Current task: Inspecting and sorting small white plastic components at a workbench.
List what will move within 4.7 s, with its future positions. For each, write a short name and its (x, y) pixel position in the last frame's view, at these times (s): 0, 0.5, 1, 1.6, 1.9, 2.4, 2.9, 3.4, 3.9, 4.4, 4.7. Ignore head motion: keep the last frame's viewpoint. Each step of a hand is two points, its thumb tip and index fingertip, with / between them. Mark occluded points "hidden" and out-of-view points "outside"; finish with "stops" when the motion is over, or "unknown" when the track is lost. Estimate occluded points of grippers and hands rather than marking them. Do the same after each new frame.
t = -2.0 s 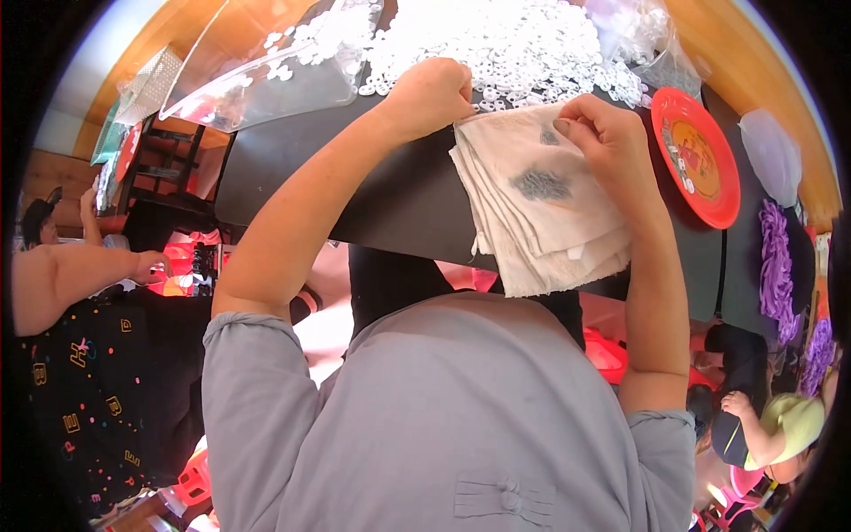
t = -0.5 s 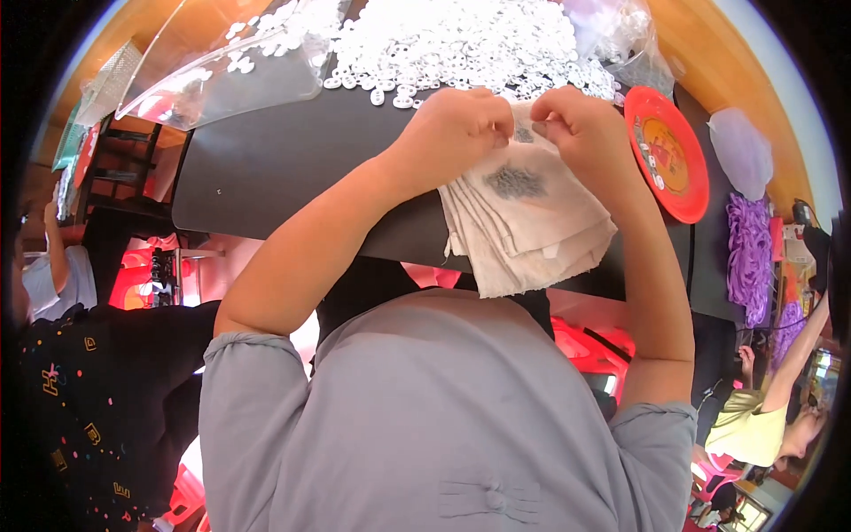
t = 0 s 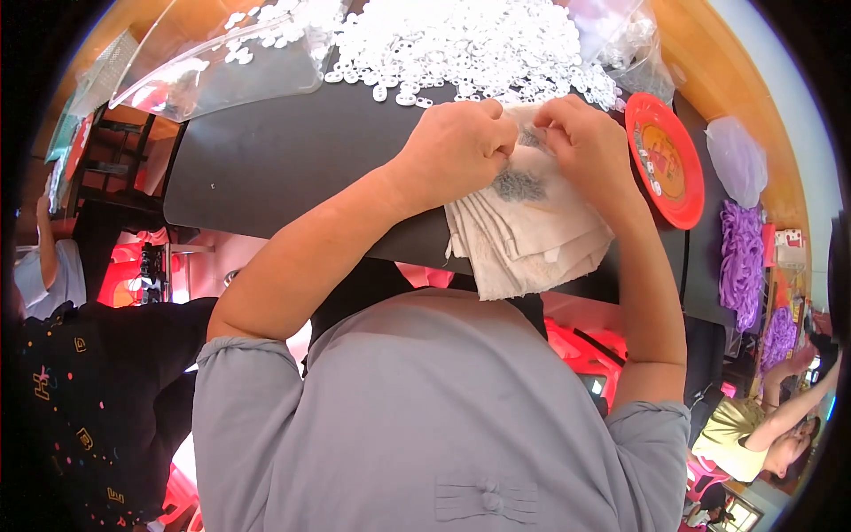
small white plastic insert: hidden hidden hidden hidden hidden hidden hidden hidden (517, 121) (547, 98) (541, 104)
tiny metal spring: hidden hidden hidden hidden hidden hidden hidden hidden (537, 119) (551, 102) (550, 101)
left hand: (501, 153)/(497, 153) (507, 155)/(505, 152) (503, 148)/(515, 145) (499, 147)/(506, 144) (503, 149)/(511, 148) (493, 143)/(498, 139) (487, 142)/(492, 139) (494, 146)/(491, 143) (510, 122)/(507, 125) (542, 94)/(536, 102) (538, 105)/(530, 114)
right hand: (549, 129)/(547, 126) (542, 131)/(532, 125) (540, 133)/(534, 128) (563, 134)/(559, 126) (565, 133)/(559, 126) (567, 135)/(553, 119) (556, 124)/(546, 114) (551, 132)/(546, 125) (547, 123)/(544, 117) (565, 110)/(553, 98) (568, 111)/(558, 99)

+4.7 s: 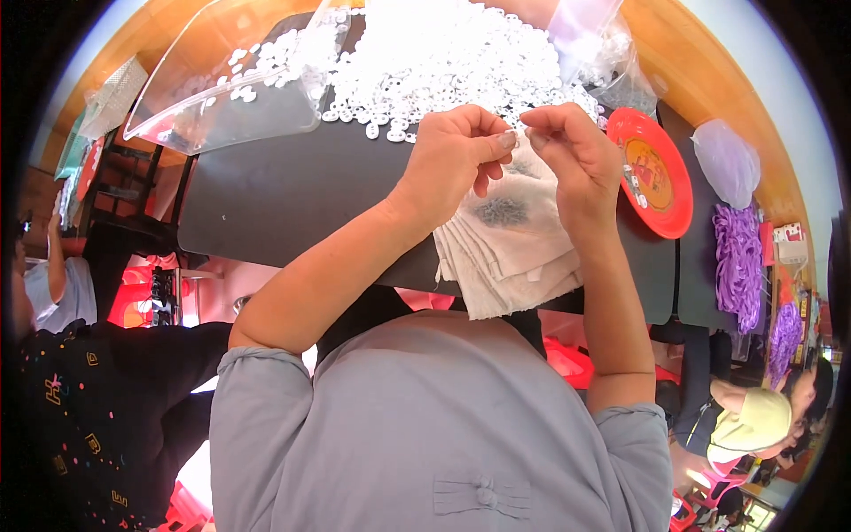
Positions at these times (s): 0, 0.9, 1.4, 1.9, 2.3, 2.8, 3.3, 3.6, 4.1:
small white plastic insert: (516, 133) (513, 144) (506, 139) (506, 142) (505, 149) (495, 144) (502, 144) (502, 143) (506, 135)
white oval plastic shell: hidden hidden hidden hidden hidden hidden hidden (521, 80) (535, 129)
tiny metal spring: (524, 129) (516, 146) (509, 140) (510, 143) (509, 152) hidden hidden hidden hidden
left hand: (513, 134)/(507, 143) (509, 147)/(507, 151) (502, 143)/(498, 150) (502, 140)/(498, 148) (501, 150)/(499, 159) (492, 146)/(489, 153) (498, 148)/(496, 156) (498, 148)/(495, 155) (500, 137)/(499, 144)
right hand: (541, 136)/(531, 126) (529, 147)/(522, 138) (518, 145)/(516, 133) (518, 149)/(522, 141) (515, 155)/(520, 157) (531, 107)/(534, 110) (521, 81)/(527, 74) (523, 82)/(528, 77) (546, 119)/(539, 131)

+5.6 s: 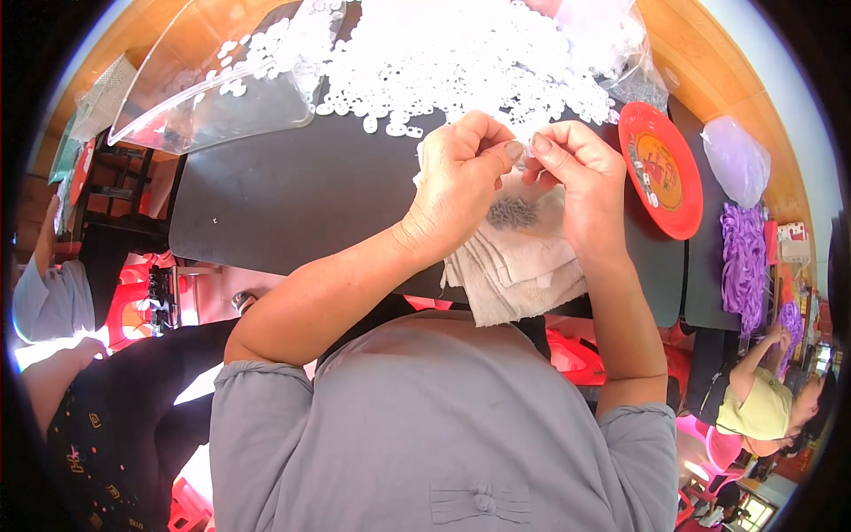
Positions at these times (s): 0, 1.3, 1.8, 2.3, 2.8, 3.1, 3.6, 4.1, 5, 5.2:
small white plastic insert: (523, 145) (533, 166) (533, 182) hidden hidden hidden (537, 149) (530, 149) (525, 142) (527, 143)
white oval plastic shell: (531, 140) (540, 159) (539, 177) (536, 172) (534, 184) (528, 179) (541, 144) (537, 144) (544, 140) (539, 138)
left hand: (515, 147)/(511, 152) (546, 183)/(539, 151) (549, 200)/(536, 173) (553, 195)/(530, 172) (552, 212)/(522, 179) (549, 201)/(523, 175) (525, 143)/(521, 158) (518, 158)/(516, 164) (520, 147)/(518, 153) (523, 146)/(520, 152)
right hand: (541, 137)/(535, 145) (554, 150)/(541, 162) (550, 168)/(539, 183) (549, 165)/(533, 177) (549, 175)/(533, 187) (544, 168)/(533, 187) (547, 139)/(542, 155) (545, 145)/(540, 155) (559, 139)/(556, 139) (557, 140)/(553, 137)

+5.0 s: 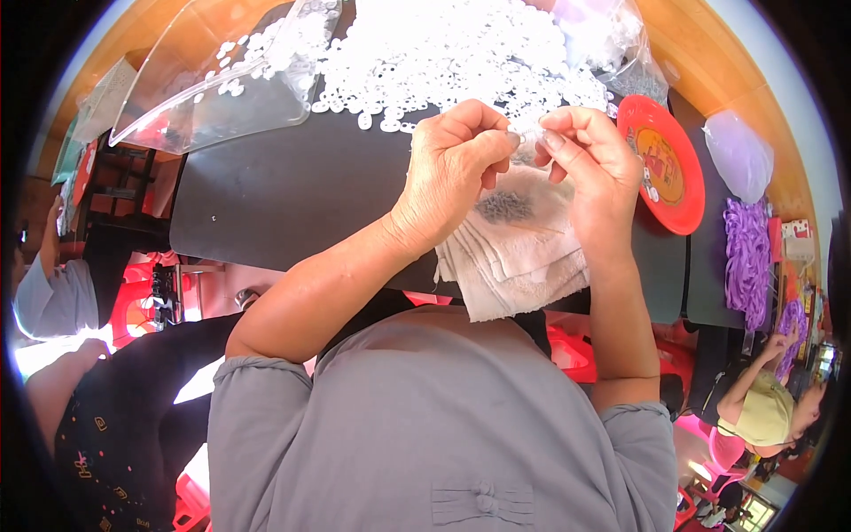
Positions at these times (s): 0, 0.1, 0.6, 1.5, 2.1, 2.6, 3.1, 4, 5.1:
white oval plastic shell: (537, 132) (532, 130) (532, 133) (539, 127) (528, 128) (528, 126) (525, 130) (531, 147) (508, 158)
left hand: (513, 140)/(510, 146) (515, 138)/(512, 145) (521, 139)/(518, 149) (512, 138)/(511, 148) (518, 139)/(515, 143) (517, 133)/(515, 144) (517, 136)/(514, 147) (531, 168)/(533, 137) (533, 177)/(510, 154)
right hand: (552, 131)/(549, 131) (550, 132)/(546, 129) (541, 137)/(541, 138) (551, 132)/(547, 112) (542, 138)/(538, 122) (542, 131)/(532, 123) (537, 131)/(530, 140) (548, 136)/(531, 155) (533, 145)/(517, 165)

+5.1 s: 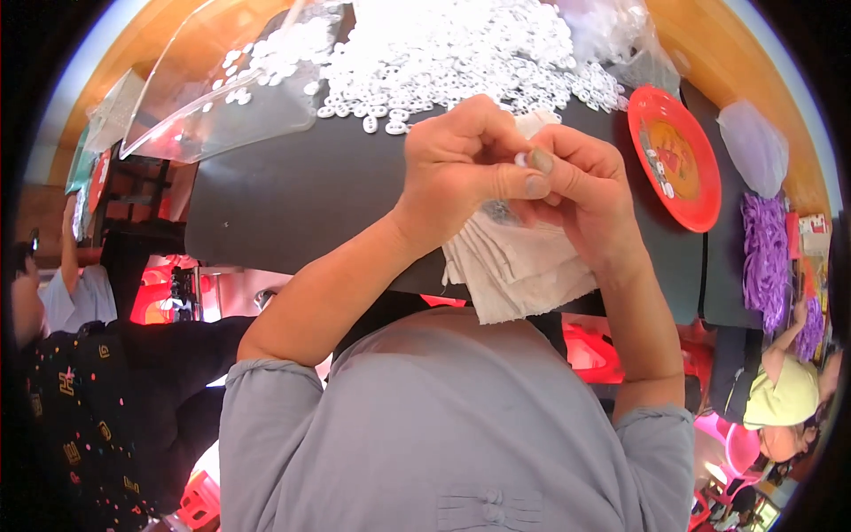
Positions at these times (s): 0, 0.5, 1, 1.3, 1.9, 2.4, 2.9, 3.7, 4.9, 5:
left hand: (547, 180)/(523, 156) outside (429, 129)/(426, 122) (429, 130)/(422, 127) (433, 130)/(429, 128) (419, 124)/(429, 118) (422, 123)/(428, 117) (432, 118)/(427, 113) (536, 153)/(524, 162) (524, 149)/(516, 156)
right hand: (548, 146)/(532, 167) (583, 116)/(568, 135) (560, 129)/(556, 150) (545, 133)/(549, 147) (485, 132)/(486, 124) (484, 125)/(477, 120) (470, 126)/(472, 122) (509, 111)/(511, 106) (566, 151)/(557, 143) (556, 144)/(547, 139)

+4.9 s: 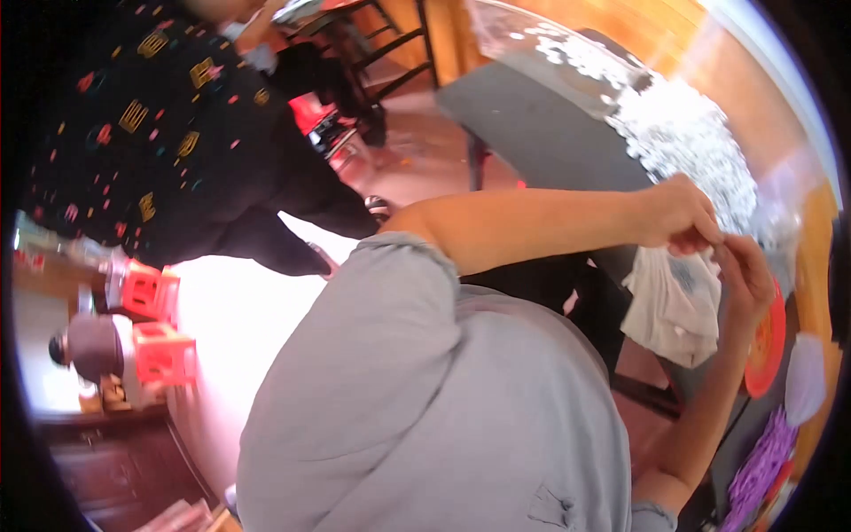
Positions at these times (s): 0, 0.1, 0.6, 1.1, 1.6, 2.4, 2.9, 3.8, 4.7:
left hand: (714, 238)/(704, 238) (709, 231)/(701, 232) (678, 188)/(673, 189) (643, 173)/(641, 167) (659, 183)/(655, 178) (707, 224)/(705, 223) (708, 215)/(703, 220) (702, 222)/(697, 225) (701, 219)/(696, 222)
right hand: (724, 250)/(722, 242) (721, 243)/(719, 236) (710, 228)/(710, 224) (705, 238)/(706, 238) (709, 237)/(710, 237) (718, 232)/(714, 231) (716, 230)/(714, 227) (710, 233)/(710, 233) (710, 231)/(707, 232)

